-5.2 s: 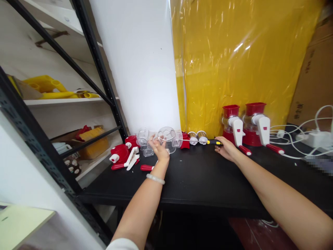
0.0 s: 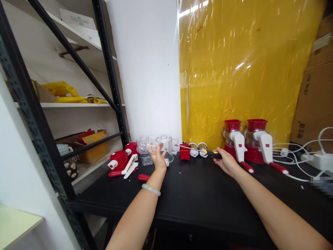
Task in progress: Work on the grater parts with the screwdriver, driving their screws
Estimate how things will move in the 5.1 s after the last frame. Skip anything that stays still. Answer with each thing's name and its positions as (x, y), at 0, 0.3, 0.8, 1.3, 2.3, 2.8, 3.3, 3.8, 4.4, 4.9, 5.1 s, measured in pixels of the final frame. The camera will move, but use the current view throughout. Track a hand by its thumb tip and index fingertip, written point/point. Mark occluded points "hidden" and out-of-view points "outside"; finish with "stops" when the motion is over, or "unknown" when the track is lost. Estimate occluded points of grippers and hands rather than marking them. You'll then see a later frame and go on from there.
black and yellow screwdriver: (205, 152) (205, 153) (205, 153) (205, 151) (210, 151) (213, 153) (213, 152) (212, 150) (210, 152) stops
left hand: (157, 145)/(152, 144) (157, 145)/(152, 143) (157, 145)/(152, 144) (156, 145)/(152, 144) (166, 144)/(150, 139) (167, 143)/(157, 140) (163, 143)/(162, 146) (162, 143)/(161, 147) stops
right hand: (216, 146)/(214, 152) (213, 148)/(214, 153) (216, 146)/(214, 152) (215, 152)/(216, 148) (218, 148)/(221, 152) (221, 150)/(224, 152) (221, 151)/(223, 152) (220, 148)/(224, 151) (217, 147)/(221, 152) stops

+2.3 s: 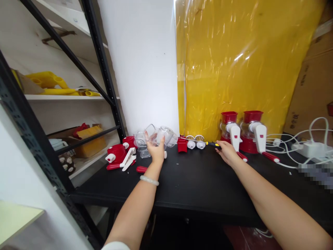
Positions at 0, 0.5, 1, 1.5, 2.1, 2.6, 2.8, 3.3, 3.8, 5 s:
left hand: (163, 136)/(147, 132) (164, 136)/(154, 133) (160, 136)/(159, 139) (159, 136)/(158, 140) stops
right hand: (214, 140)/(217, 143) (217, 142)/(220, 144) (217, 142)/(219, 144) (216, 140)/(219, 142) (213, 139)/(217, 143) (213, 139)/(216, 143) (213, 139)/(216, 142) (212, 139)/(216, 142) (216, 137)/(216, 143) (227, 133)/(221, 141)

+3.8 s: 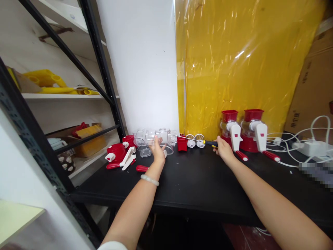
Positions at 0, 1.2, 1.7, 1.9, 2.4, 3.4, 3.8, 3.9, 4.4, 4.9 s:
right hand: (215, 136)/(216, 142) (227, 132)/(221, 140) (227, 133)/(219, 139) (216, 136)/(216, 141) (217, 136)/(219, 143) (224, 133)/(219, 140) (221, 135)/(220, 138) stops

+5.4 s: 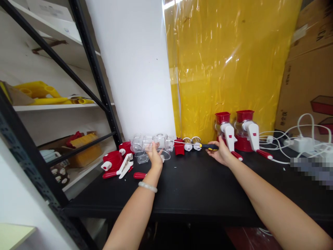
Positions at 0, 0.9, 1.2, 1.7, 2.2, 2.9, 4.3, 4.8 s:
clear plastic grater housing: (158, 142) (158, 142) (157, 142) (155, 142) (159, 137) (155, 136) stops
black and yellow screwdriver: (200, 145) (201, 142) (199, 145) (197, 144) (196, 150) (192, 152) (192, 155) (191, 156)
left hand: (152, 142)/(151, 144) (152, 142)/(151, 144) (151, 142)/(150, 144) (149, 141)/(147, 142) (163, 142)/(153, 137) (157, 142)/(149, 140) stops
right hand: (215, 137)/(212, 143) (216, 140)/(215, 138) (212, 137)/(210, 144) (204, 150)/(205, 147) (201, 159)/(200, 156) (196, 157)/(191, 152) (195, 158)/(195, 159) (194, 161)/(195, 160)

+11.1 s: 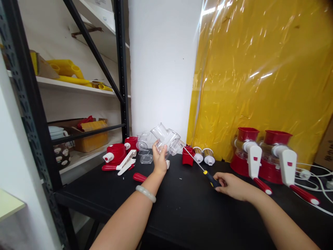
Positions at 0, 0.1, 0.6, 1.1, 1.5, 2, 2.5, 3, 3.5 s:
right hand: (217, 190)/(215, 185) (215, 191)/(215, 184) (213, 190)/(215, 184) (211, 189)/(211, 181) (210, 188)/(212, 183) (207, 188)/(210, 181) (206, 185)/(209, 181) (208, 188)/(212, 182) (204, 188)/(211, 184)

